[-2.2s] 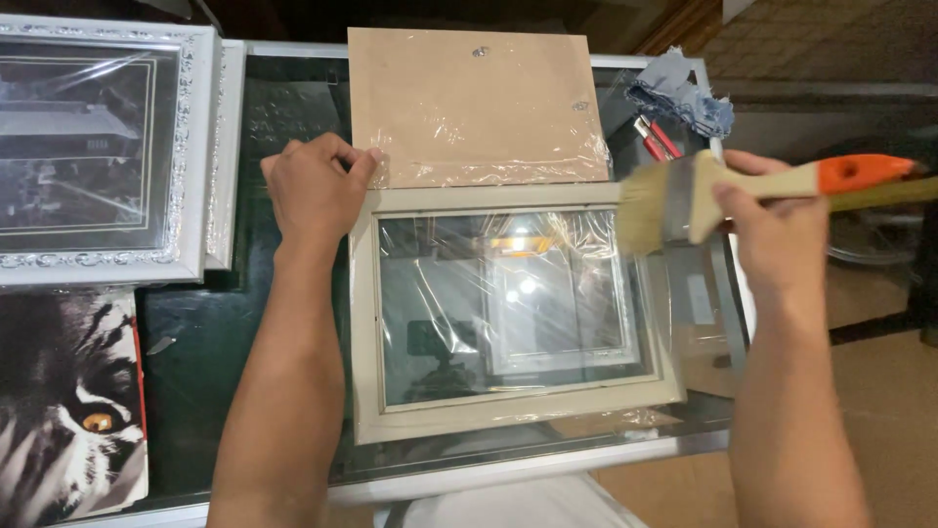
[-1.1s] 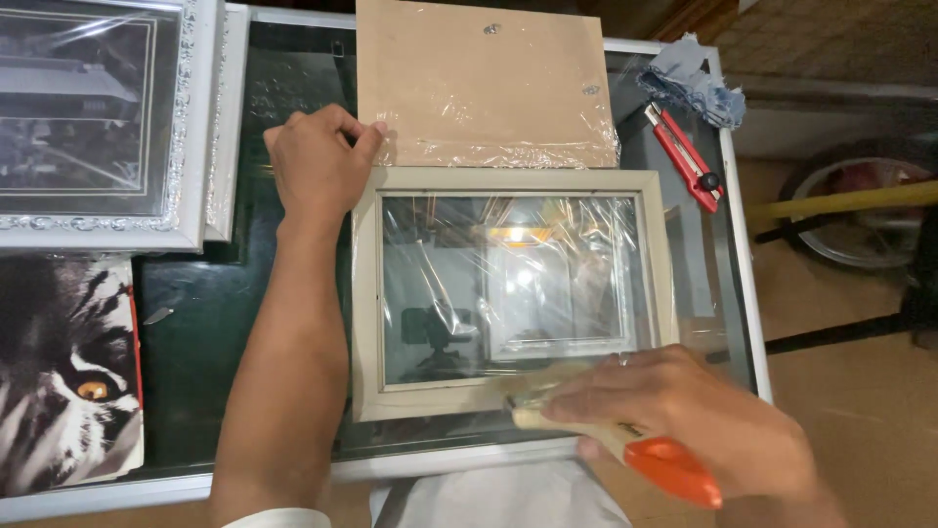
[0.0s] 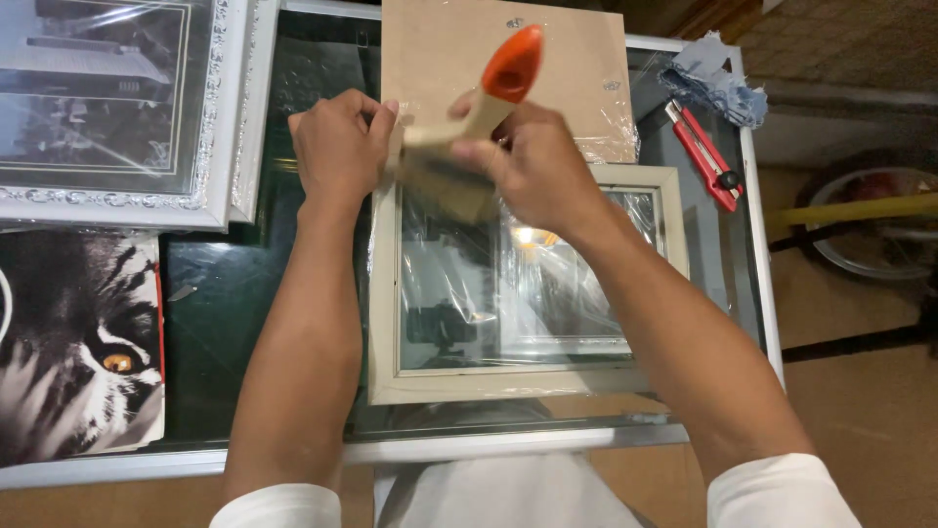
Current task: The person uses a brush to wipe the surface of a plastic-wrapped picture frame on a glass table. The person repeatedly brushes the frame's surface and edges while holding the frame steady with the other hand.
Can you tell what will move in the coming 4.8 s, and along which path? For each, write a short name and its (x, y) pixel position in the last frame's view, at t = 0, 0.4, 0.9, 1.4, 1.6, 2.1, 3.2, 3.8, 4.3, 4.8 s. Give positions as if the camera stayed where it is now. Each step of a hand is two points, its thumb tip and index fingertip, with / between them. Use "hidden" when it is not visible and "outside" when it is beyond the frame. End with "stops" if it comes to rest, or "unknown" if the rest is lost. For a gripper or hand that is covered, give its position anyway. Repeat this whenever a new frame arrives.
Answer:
paintbrush with orange-tipped handle: (472, 129) (520, 301) (587, 319) (661, 294) (672, 220) (681, 347) (816, 218) (446, 370) (552, 370) (743, 320)
right hand: (464, 151)/(458, 119) (522, 315)/(509, 307) (591, 340)/(571, 325) (676, 310)/(645, 292) (680, 224)/(659, 214) (671, 364)/(656, 337) (805, 231)/(808, 200) (447, 375)/(419, 359) (533, 377)/(528, 350) (723, 314)/(751, 288)

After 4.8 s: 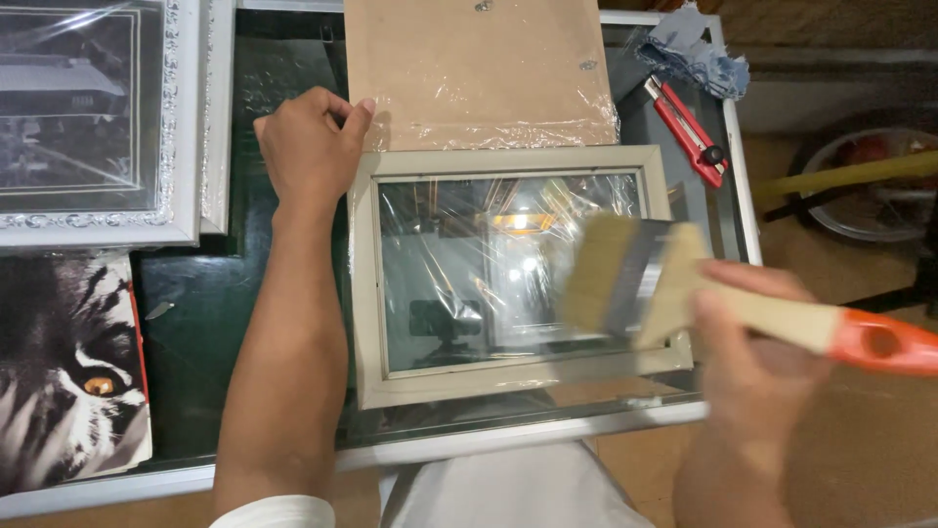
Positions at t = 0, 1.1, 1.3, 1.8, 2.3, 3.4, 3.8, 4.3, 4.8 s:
paintbrush with orange-tipped handle: (725, 304) (622, 233) (775, 223) (623, 145) (730, 196) (604, 146) (417, 151) (413, 323) (411, 79)
left hand: (364, 106)/(349, 131) (364, 101)/(345, 131) (368, 103)/(346, 131) (373, 113)/(347, 132) (374, 108)/(348, 127) (639, 154)/(640, 120) (446, 162)/(460, 129) (418, 363)/(438, 342) (419, 110)/(435, 76)
right hand: (705, 299)/(731, 271) (603, 236)/(601, 213) (752, 223)/(753, 206) (610, 148)/(610, 129) (708, 217)/(696, 189) (741, 129)/(678, 108) (664, 148)/(641, 126) (643, 150)/(629, 140) (638, 152)/(623, 150)

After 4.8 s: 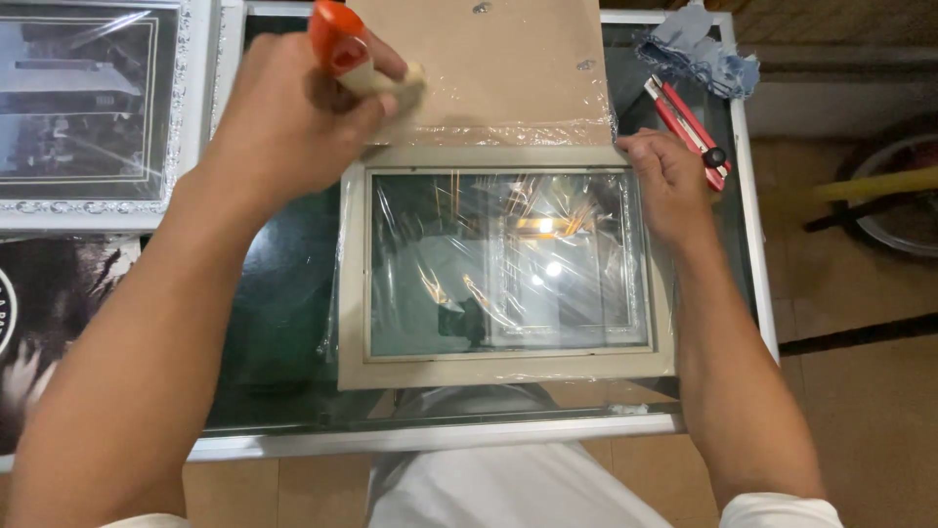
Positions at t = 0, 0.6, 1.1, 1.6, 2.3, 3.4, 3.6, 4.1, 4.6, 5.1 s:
paintbrush with orange-tipped handle: (366, 76) (479, 77) (558, 134) (600, 222) (649, 179) (373, 206) (577, 185) (391, 209) (514, 245) (485, 274)
left hand: (376, 106)/(390, 73) (464, 107)/(495, 78) (552, 161)/(562, 147) (603, 258)/(599, 221) (642, 205)/(662, 193) (415, 221)/(419, 185) (612, 197)/(605, 162) (417, 218)/(420, 195) (548, 260)/(552, 229) (513, 286)/(514, 262)
right hand: (633, 149)/(620, 147) (636, 152)/(621, 149) (655, 144)/(621, 148) (662, 140)/(621, 143) (738, 128)/(650, 115) (628, 162)/(611, 143) (677, 135)/(624, 128) (623, 152)/(606, 141) (619, 168)/(606, 145) (620, 174)/(606, 147)

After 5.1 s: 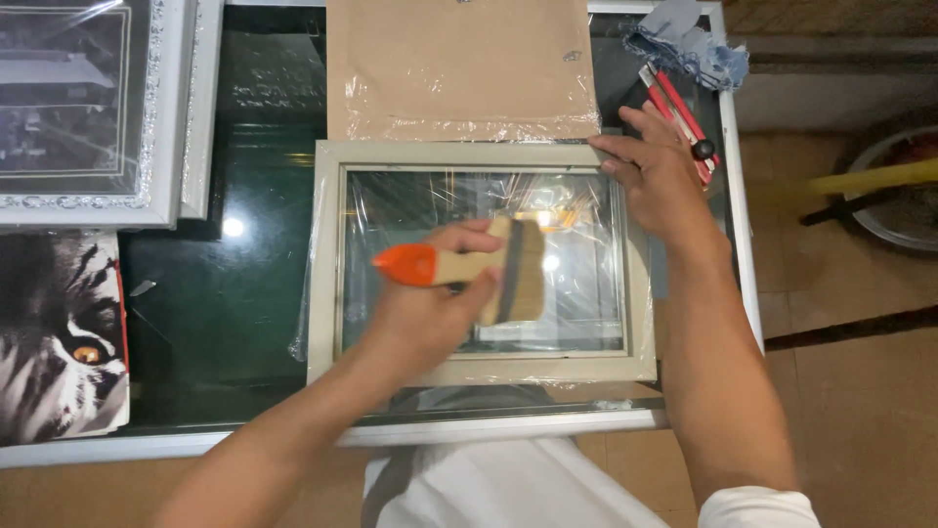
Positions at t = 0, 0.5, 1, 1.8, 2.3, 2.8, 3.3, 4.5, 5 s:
paintbrush with orange-tipped handle: (466, 267) (277, 287) (588, 286) (367, 175) (457, 268) (515, 257) (573, 143) (603, 84) (206, 97)
left hand: (494, 279)/(495, 255) (322, 289)/(317, 271) (622, 303)/(623, 271) (371, 199)/(378, 180) (461, 292)/(458, 277) (523, 288)/(504, 268) (577, 182)/(574, 160) (615, 98)/(621, 74) (241, 101)/(235, 82)
right hand: (609, 167)/(594, 140) (630, 173)/(591, 136) (621, 171)/(599, 134) (628, 174)/(601, 142) (626, 175)/(597, 141) (623, 170)/(598, 142) (619, 171)/(600, 141) (698, 122)/(657, 81) (620, 170)/(598, 136)

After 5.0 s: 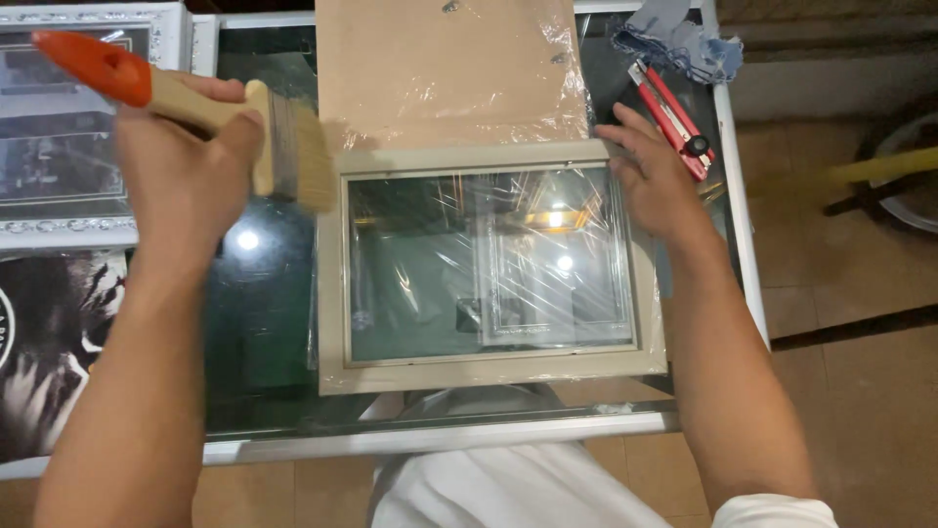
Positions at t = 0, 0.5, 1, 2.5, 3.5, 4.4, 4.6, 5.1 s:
paintbrush with orange-tipped handle: (205, 117) (345, 308) (524, 327) (252, 317) (320, 246) (290, 144) (204, 118) (333, 379)
left hand: (238, 120)/(231, 101) (337, 341)/(370, 315) (546, 336)/(537, 328) (289, 318)/(294, 318) (351, 250)/(352, 244) (308, 152)/(311, 138) (245, 121)/(235, 106) (314, 428)/(338, 395)
right hand: (620, 168)/(596, 134) (619, 170)/(599, 137) (620, 170)/(601, 137) (603, 166)/(593, 143) (613, 166)/(593, 138) (602, 161)/(612, 116) (598, 166)/(601, 129) (597, 167)/(597, 131)

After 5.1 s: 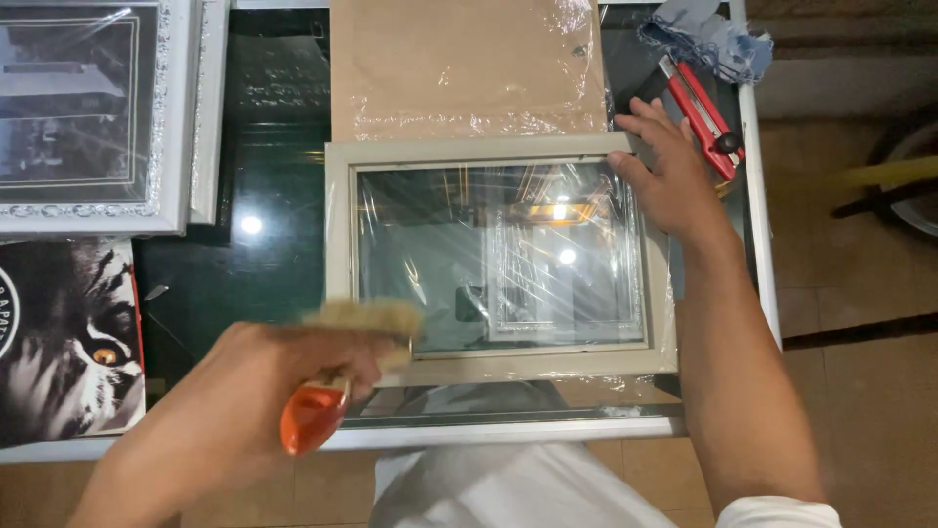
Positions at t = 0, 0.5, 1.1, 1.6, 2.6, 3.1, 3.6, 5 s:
paintbrush with orange-tipped handle: (344, 374) (437, 222) (505, 158) (545, 281) (678, 186) (532, 132) (313, 183) (665, 144)
left hand: (325, 423)/(350, 391) (434, 256)/(457, 224) (490, 200)/(517, 168) (553, 319)/(564, 307) (687, 205)/(646, 201) (553, 131)/(545, 112) (340, 186)/(313, 136) (357, 98)/(358, 134)
right hand: (614, 162)/(616, 125) (614, 162)/(616, 128) (615, 163)/(618, 128) (661, 132)/(629, 114) (798, 119)/(696, 65) (642, 136)/(625, 112) (622, 168)/(632, 111) (639, 171)/(639, 131)

